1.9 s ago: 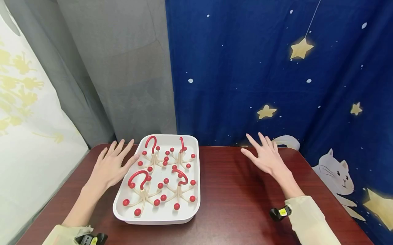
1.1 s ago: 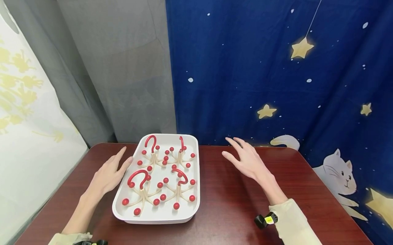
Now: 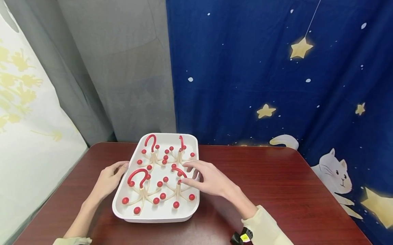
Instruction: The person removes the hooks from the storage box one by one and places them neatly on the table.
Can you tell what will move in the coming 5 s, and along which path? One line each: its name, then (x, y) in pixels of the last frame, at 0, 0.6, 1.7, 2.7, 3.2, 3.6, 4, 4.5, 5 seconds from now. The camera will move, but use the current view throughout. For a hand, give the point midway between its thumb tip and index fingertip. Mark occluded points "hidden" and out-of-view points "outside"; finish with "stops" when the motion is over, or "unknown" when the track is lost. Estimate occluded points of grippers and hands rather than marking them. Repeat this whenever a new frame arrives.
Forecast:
red and cream multi-prong hook: (178, 189) (179, 187) (207, 155) (228, 150) stops
white plastic storage box: (159, 177) (160, 176) (167, 176) (173, 174) stops
left hand: (124, 165) (125, 169) (131, 167) (137, 165) stops
right hand: (179, 174) (179, 176) (212, 143) (231, 141) (232, 140) (232, 136) (221, 135) (198, 141) (171, 157)

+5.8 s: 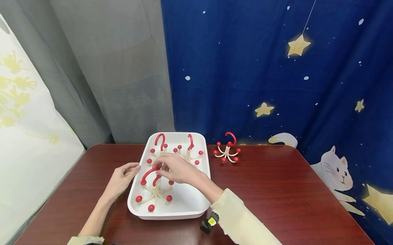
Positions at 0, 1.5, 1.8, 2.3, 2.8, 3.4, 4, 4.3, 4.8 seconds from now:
red and cream multi-prong hook: (155, 191) (181, 170) (192, 166) (208, 161) (225, 159) (248, 157) (263, 153) (267, 153) (267, 152)
right hand: (151, 172) (184, 153) (197, 149) (215, 145) (233, 144) (255, 142) (270, 139) (274, 139) (275, 141)

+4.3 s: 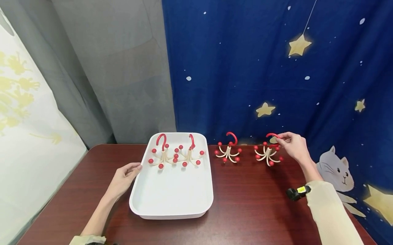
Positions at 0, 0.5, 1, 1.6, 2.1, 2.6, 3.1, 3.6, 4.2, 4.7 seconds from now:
right hand: (275, 139) (276, 141) (275, 138) (262, 134) (243, 131) (223, 132) (203, 138) (190, 143) (189, 144) (191, 139)

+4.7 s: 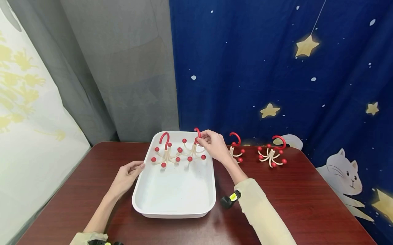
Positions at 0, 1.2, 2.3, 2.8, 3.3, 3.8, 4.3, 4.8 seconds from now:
red and cream multi-prong hook: (194, 147) (215, 148) (253, 156) (275, 164) (287, 172) (289, 180) stops
right hand: (195, 139) (218, 138) (261, 146) (284, 154) (298, 162) (300, 170) stops

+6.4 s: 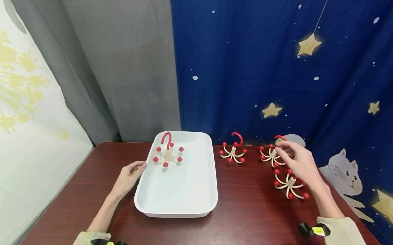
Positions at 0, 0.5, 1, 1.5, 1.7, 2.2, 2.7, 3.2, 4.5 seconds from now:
right hand: (273, 147) (251, 142) (229, 137) (210, 134) (202, 133) (188, 132) (172, 134) (164, 133) (168, 136)

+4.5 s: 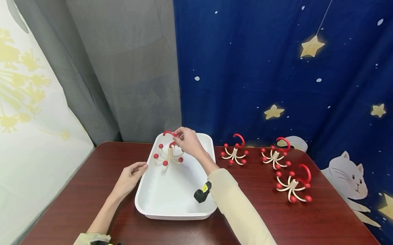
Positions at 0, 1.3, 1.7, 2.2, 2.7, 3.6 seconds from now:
red and cream multi-prong hook: (170, 152) (193, 146) (206, 148) (224, 159) (244, 168) (243, 178)
right hand: (170, 137) (197, 130) (211, 133) (230, 143) (249, 154) (248, 166)

